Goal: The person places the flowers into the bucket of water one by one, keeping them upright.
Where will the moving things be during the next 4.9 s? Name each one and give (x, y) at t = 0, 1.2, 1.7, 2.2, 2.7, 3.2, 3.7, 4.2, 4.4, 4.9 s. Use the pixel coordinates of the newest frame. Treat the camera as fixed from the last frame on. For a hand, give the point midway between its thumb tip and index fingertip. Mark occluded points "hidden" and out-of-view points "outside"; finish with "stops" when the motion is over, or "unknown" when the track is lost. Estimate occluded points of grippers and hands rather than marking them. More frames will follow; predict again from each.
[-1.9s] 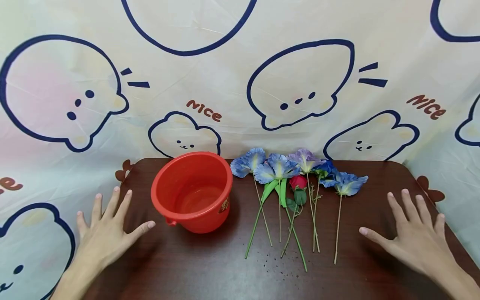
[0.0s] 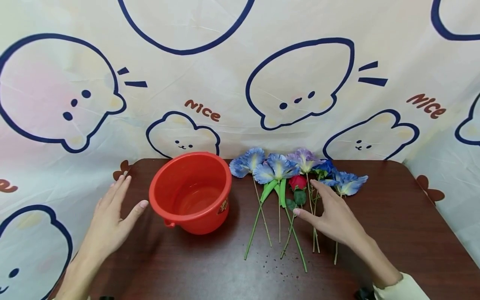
blue iris flower: (279, 178) (279, 178) (279, 179) (279, 179) (279, 175) (281, 157) (267, 136) (243, 113) (236, 109) (214, 108)
left hand: (133, 189) (146, 184) (146, 185) (147, 185) (147, 187) (146, 190) stops
right hand: (299, 195) (275, 185) (274, 186) (272, 187) (275, 185) (275, 169) (262, 148) (238, 127) (231, 124) (210, 121)

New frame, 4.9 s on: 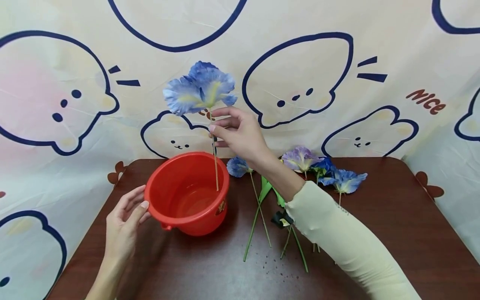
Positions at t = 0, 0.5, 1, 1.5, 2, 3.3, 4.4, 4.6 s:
blue iris flower: (209, 107) (192, 121) (179, 136) (168, 149) (169, 157) stops
right hand: (205, 121) (189, 133) (177, 148) (167, 159) (168, 168) (175, 166) (251, 152) (263, 154)

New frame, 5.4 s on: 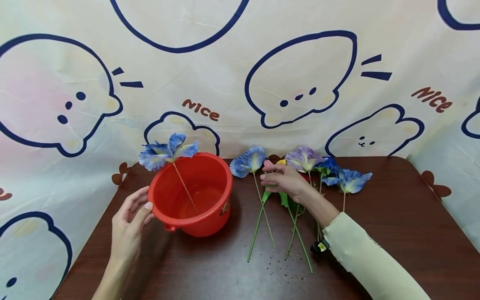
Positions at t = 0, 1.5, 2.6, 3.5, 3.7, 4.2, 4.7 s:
blue iris flower: (253, 172) (254, 166) (241, 125) (202, 98) (201, 108) (197, 126) (191, 133)
right hand: (258, 173) (252, 175) (238, 140) (198, 112) (195, 121) (193, 138) (188, 146)

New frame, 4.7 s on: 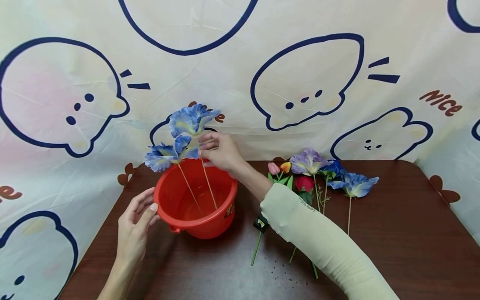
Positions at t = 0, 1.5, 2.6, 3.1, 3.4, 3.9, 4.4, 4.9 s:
blue iris flower: (197, 134) (189, 153) stops
right hand: (193, 148) (190, 160) (257, 151) (290, 154) (308, 160) (334, 168) (354, 183) (356, 194)

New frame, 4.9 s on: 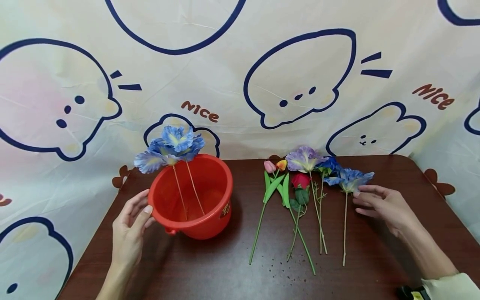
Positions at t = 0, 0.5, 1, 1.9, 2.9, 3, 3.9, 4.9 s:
blue iris flower: (347, 192) (344, 192) (344, 192) (352, 177) (325, 156) (320, 154) (273, 129) (241, 116)
right hand: (352, 191) (344, 196) (339, 199) (352, 187) (326, 165) (320, 162) (268, 140) (232, 126)

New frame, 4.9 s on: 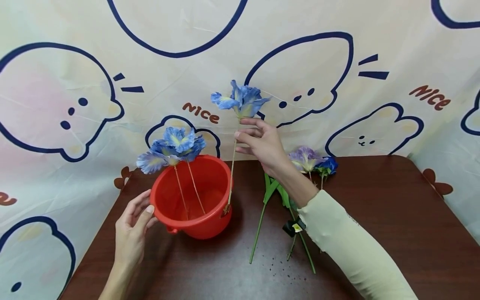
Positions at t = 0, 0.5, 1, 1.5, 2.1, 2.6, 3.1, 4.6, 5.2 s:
blue iris flower: (241, 117) (224, 115) (213, 129) (204, 135) (195, 141) (201, 150) (203, 152) stops
right hand: (232, 127) (217, 126) (207, 139) (199, 146) (191, 151) (197, 155) (208, 154) (302, 157) (315, 169)

